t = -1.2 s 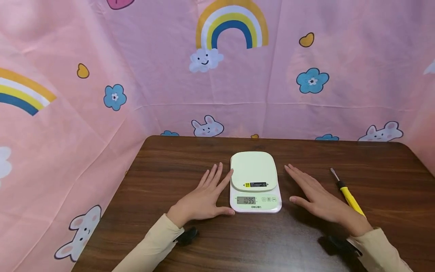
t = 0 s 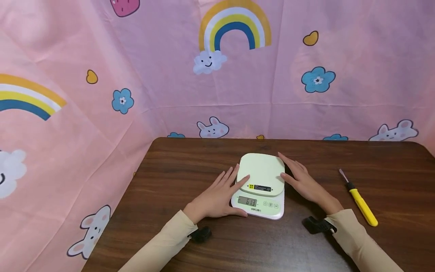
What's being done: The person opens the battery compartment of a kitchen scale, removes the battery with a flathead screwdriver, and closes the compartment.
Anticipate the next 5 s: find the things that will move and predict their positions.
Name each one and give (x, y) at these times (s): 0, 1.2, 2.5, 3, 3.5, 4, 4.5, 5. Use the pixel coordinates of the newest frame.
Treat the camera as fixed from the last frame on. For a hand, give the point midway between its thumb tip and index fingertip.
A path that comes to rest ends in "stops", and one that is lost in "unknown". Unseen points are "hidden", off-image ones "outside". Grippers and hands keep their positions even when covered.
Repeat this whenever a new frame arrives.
white kitchen scale: (260, 185) (264, 192) (267, 191) (265, 193) (266, 192) (264, 197) (269, 188) (269, 177)
left hand: (241, 194) (234, 186) (248, 201) (240, 198) (238, 201) (236, 200) (236, 184) (234, 169)
right hand: (272, 163) (286, 182) (287, 178) (292, 189) (275, 175) (281, 187) (286, 185) (289, 179)

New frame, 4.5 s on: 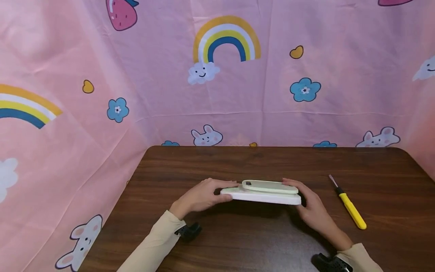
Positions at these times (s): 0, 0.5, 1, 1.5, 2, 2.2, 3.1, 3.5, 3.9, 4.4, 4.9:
white kitchen scale: (261, 193) (261, 182) (258, 181) stops
small white battery cover: hidden (267, 194) (266, 189) (264, 190) (262, 189) (263, 189) (264, 184) (265, 181) (287, 178) (294, 179) (294, 179)
left hand: (230, 189) (227, 175) (229, 175) (231, 179) (235, 186) (235, 185) unknown
right hand: (277, 190) (280, 184) (279, 179) (273, 181) (254, 186) (254, 185) (257, 182) (265, 179) (286, 176) (309, 178) (340, 205)

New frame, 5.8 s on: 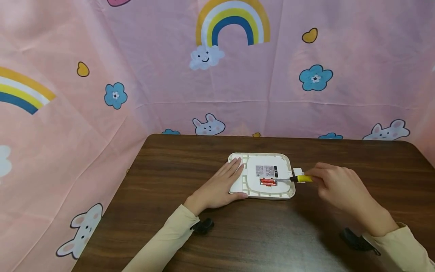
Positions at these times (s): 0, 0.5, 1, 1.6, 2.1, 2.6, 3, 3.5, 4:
yellow-handled flathead screwdriver: (304, 179) (288, 170) (278, 176) (297, 170) (305, 180) (304, 181) (308, 183) (302, 178) (300, 176)
right hand: (303, 177) (288, 170) (276, 168) (295, 173) (301, 184) (299, 185) (303, 185) (299, 180) (297, 176)

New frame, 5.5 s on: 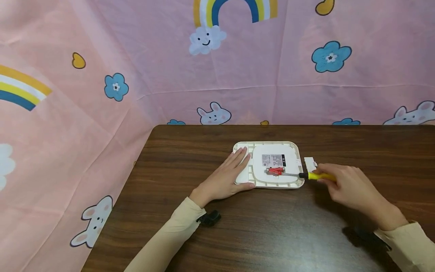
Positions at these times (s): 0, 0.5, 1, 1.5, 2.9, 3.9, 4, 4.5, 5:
yellow-handled flathead screwdriver: (313, 176) (316, 172) (335, 171) (350, 161) (381, 164) stops
red battery: (277, 169) (277, 169) (277, 169) (277, 169) (277, 169) (280, 171) (280, 171) (279, 171) (286, 164)
right hand: (309, 176) (314, 180) (328, 177) (342, 166) (315, 159) (269, 168) (270, 168) (273, 169) (284, 163)

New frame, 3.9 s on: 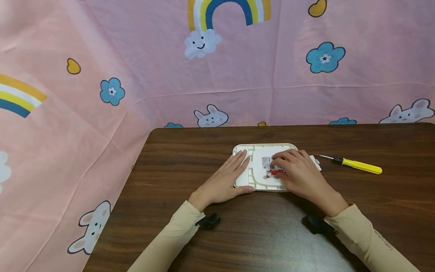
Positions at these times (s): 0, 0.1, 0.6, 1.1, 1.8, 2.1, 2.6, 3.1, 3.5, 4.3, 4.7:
red battery: (277, 172) (278, 172) (276, 172) (283, 165) (317, 149) (319, 151) stops
red battery: (266, 176) (266, 176) (266, 176) (266, 176) (266, 176) (266, 176) (266, 176) (266, 176) (266, 176) (277, 171) (275, 172)
right hand: (267, 170) (268, 169) (271, 171) (282, 164) (312, 149) (315, 150) (315, 149) (314, 147) (303, 150) (269, 169) (265, 173)

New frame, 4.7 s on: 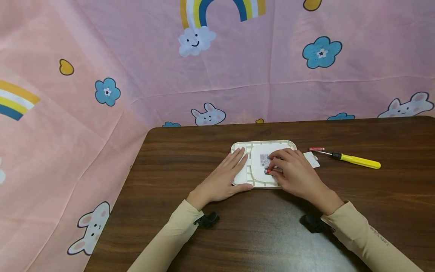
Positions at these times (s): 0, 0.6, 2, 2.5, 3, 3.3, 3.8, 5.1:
small white battery cover: (311, 159) (311, 159) (311, 159) (311, 159) (312, 159) (311, 162) (297, 163) (269, 168)
red battery: (270, 170) (273, 169) (315, 143) (312, 147) stops
right hand: (263, 171) (267, 170) (309, 144) (310, 142) (308, 156) (308, 156) (294, 156) (266, 172)

